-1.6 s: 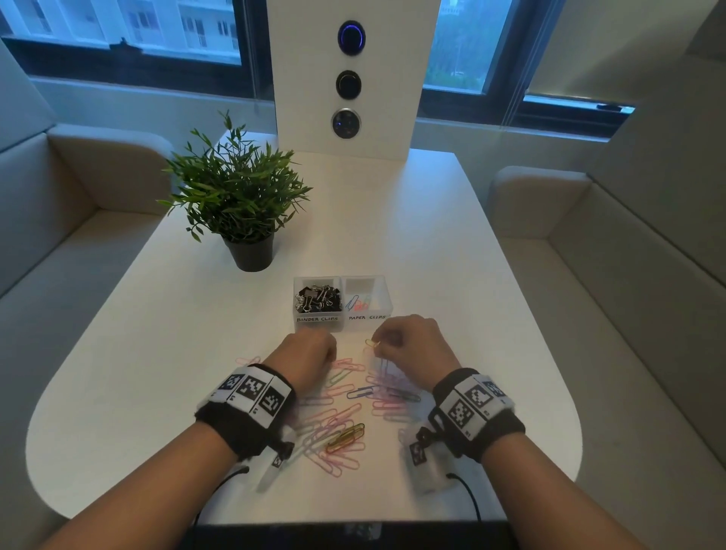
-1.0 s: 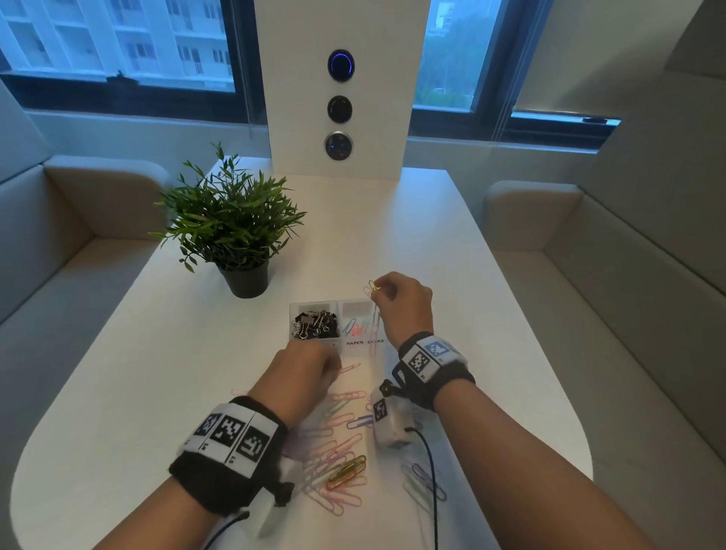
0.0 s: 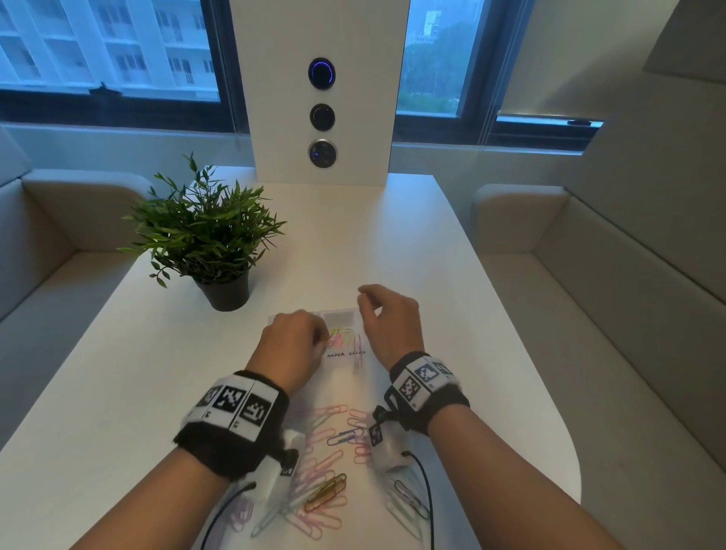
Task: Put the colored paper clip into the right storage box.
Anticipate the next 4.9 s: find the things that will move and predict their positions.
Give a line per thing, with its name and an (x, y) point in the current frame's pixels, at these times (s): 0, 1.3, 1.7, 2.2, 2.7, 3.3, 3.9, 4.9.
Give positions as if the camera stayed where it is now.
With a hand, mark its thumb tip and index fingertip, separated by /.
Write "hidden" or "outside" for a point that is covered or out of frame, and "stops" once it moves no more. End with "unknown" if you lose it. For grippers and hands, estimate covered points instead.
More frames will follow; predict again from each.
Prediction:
red paper clip: hidden (268, 418) (277, 415) (291, 368) (354, 338) hidden hidden hidden
left hand: (325, 333)/(330, 337) (255, 418)/(261, 416) (251, 412)/(262, 413) (288, 361)/(288, 369) (351, 318)/(348, 307) (318, 406)/(317, 410) (317, 416)/(315, 419) (344, 408)/(347, 412)
right hand: (364, 295)/(357, 293) (359, 390)/(361, 405) (343, 316)/(342, 313) (407, 386)/(398, 368) (396, 420)/(391, 400) (394, 412)/(389, 410) (353, 317)/(355, 309) (376, 432)/(373, 425)

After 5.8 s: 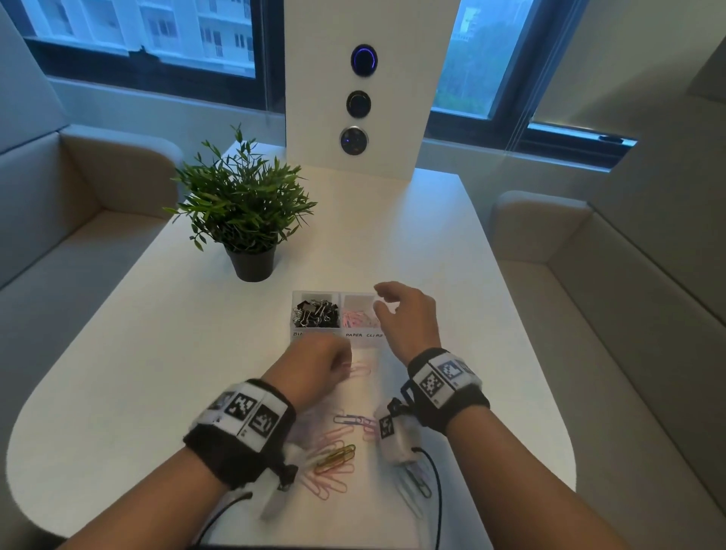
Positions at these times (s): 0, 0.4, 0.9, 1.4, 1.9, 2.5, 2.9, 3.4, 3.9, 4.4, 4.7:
blue paper clip: (348, 420) (348, 420) (364, 410) (358, 402) (351, 394) hidden hidden hidden hidden hidden hidden
black paper clip: hidden hidden hidden (381, 397) (366, 297) (362, 307) (360, 314) (360, 314) (360, 314) hidden hidden
bunch of pink paper clips: hidden hidden hidden hidden (373, 412) (373, 412) (366, 413) (373, 390) (358, 322) hidden hidden
left hand: (351, 367)/(347, 371) (360, 306)/(362, 302) (353, 403)/(352, 410) (349, 398)/(352, 399) (345, 386)/(364, 381) (368, 299)/(374, 301) (338, 409)/(330, 403) (331, 396)/(339, 397) (337, 381)/(345, 377) (371, 330)/(379, 314) (343, 458)/(338, 446)
right hand: (379, 301)/(375, 287) (393, 414)/(395, 388) (393, 409)/(388, 408) (390, 402)/(384, 402) (376, 304)/(369, 302) (383, 393)/(380, 368) (372, 411)/(368, 407) (378, 396)/(374, 391) (375, 303)/(375, 294) (400, 482)/(403, 435) (392, 467)/(380, 454)

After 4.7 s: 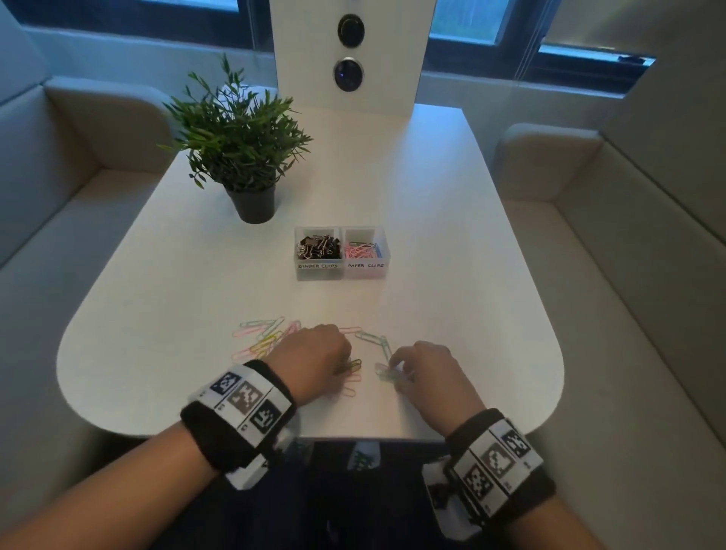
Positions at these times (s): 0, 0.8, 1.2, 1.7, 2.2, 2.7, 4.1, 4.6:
gold paper clips: (351, 366) (361, 249) hidden hidden hidden hidden hidden hidden
white paper clip: hidden (382, 324) (394, 307) hidden hidden hidden hidden hidden
green paper clips: hidden (380, 350) (380, 350) (380, 350) (369, 339) (373, 336) hidden hidden
pale pink paper clip: hidden hidden hidden hidden (349, 329) (348, 288) hidden hidden
pale green paper clip: (369, 337) (369, 337) (369, 337) (369, 337) (369, 337) (369, 337) (370, 320) hidden
pale green paper clip: hidden hidden hidden hidden hidden (369, 327) (382, 330) (402, 321)
left hand: (349, 367)/(345, 359) (356, 250)/(359, 254) (360, 232)/(358, 233) (346, 337)/(333, 332) (350, 322)/(338, 325) (353, 289)/(355, 285) (354, 320)/(355, 322) (354, 243)/(354, 247)
right hand: (394, 375)/(383, 366) (393, 328)/(383, 322) (405, 313)/(395, 310) (380, 267)/(382, 252) (390, 336)/(380, 340) (388, 337)/(377, 337) (389, 336)/(377, 325) (407, 317)/(396, 313)

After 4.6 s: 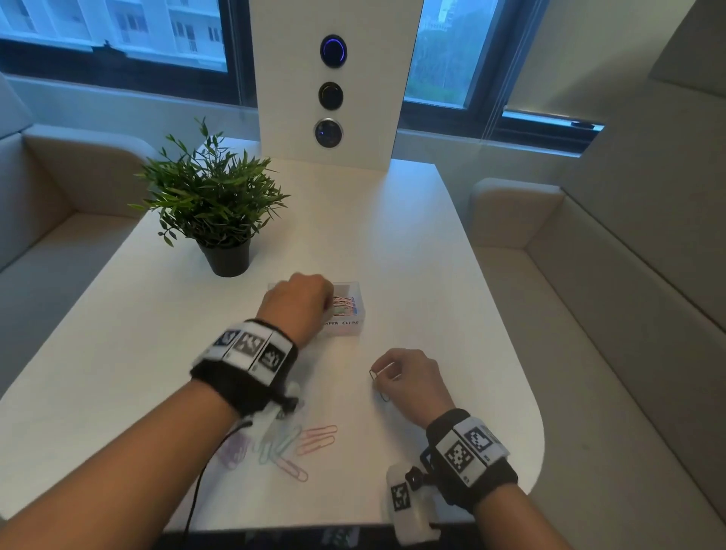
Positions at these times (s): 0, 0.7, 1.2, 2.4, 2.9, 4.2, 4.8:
yellow paper clip: hidden hidden hidden hidden hidden (280, 403) (307, 333)
left hand: (328, 303)/(327, 307) (294, 373)/(295, 356) (271, 402)/(272, 401) (334, 297)/(330, 298) (310, 328)/(320, 320) (267, 383)/(272, 389) (301, 334)/(295, 341)
right hand: (382, 380)/(371, 376) (345, 295)/(344, 274) (295, 399)/(286, 399) (363, 298)/(363, 291) (313, 422)/(301, 384) (364, 293)/(363, 297) (323, 401)/(319, 376)

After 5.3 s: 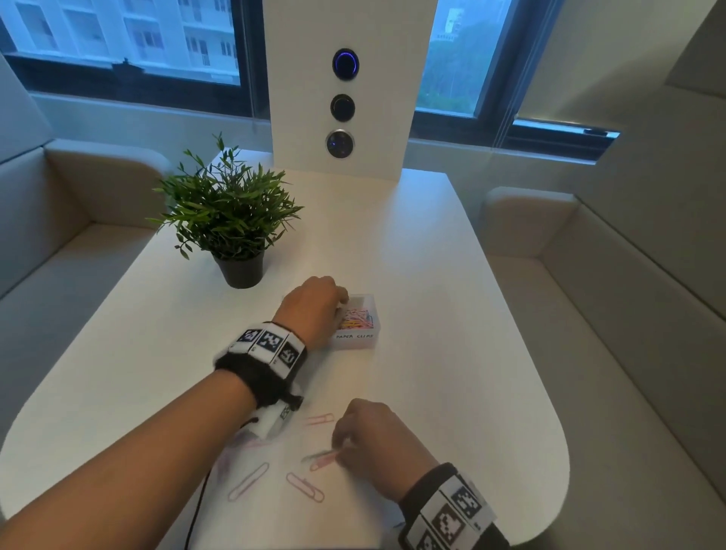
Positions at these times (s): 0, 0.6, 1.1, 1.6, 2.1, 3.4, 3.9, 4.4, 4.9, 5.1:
pink and green paper clips: (321, 457) (352, 401) hidden hidden hidden hidden hidden hidden hidden hidden
pink paper clip: (325, 466) (325, 466) (325, 466) (339, 455) hidden hidden hidden hidden hidden hidden
yellow and lilac paper clips: hidden hidden hidden hidden hidden hidden hidden hidden (278, 408) (313, 382)
left hand: (344, 309)/(345, 301) (309, 410)/(312, 413) (337, 310)/(344, 309) (327, 323)/(333, 311) (221, 411)/(215, 417) (343, 311)/(342, 299) (234, 433)/(235, 419) (219, 428)/(223, 432) (268, 410)/(265, 413) (304, 387)/(295, 391)
right hand: (338, 448)/(330, 443) (368, 403)/(368, 413) (372, 316)/(374, 305) (356, 443)/(350, 439) (266, 429)/(253, 407) (341, 414)/(341, 417) (369, 344)/(358, 339) (246, 435)/(234, 397) (305, 404)/(301, 407) (342, 406)/(339, 405)

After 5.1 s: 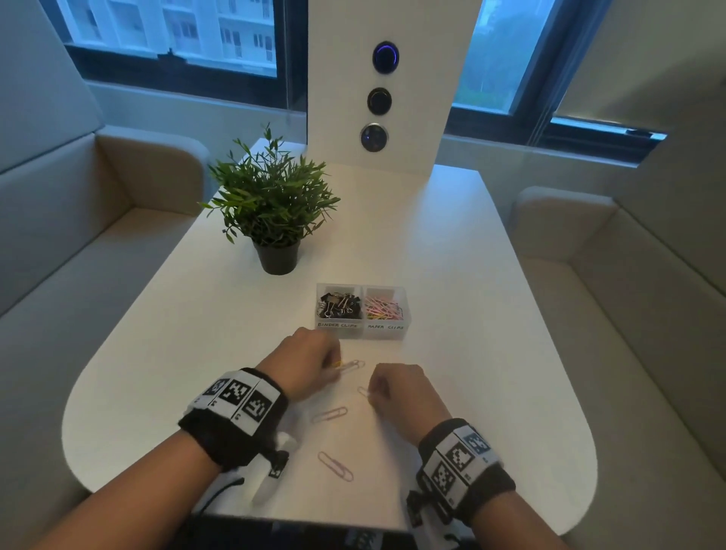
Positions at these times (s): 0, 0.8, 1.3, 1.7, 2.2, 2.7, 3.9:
pink paper clip: (284, 455) (284, 455) (284, 455) (297, 448) (298, 439) (298, 437) hidden
left hand: (339, 369)/(332, 372) (298, 380)/(323, 364) (255, 439)/(251, 441) (295, 449)/(283, 451) (302, 432)/(289, 427) (307, 427)/(297, 429) (384, 292)/(391, 292)
right hand: (373, 391)/(369, 389) (334, 411)/(316, 401) (326, 459)/(324, 452) (330, 461)/(333, 457) (332, 462)/(341, 458) (335, 463)/(341, 461) (413, 342)/(411, 330)

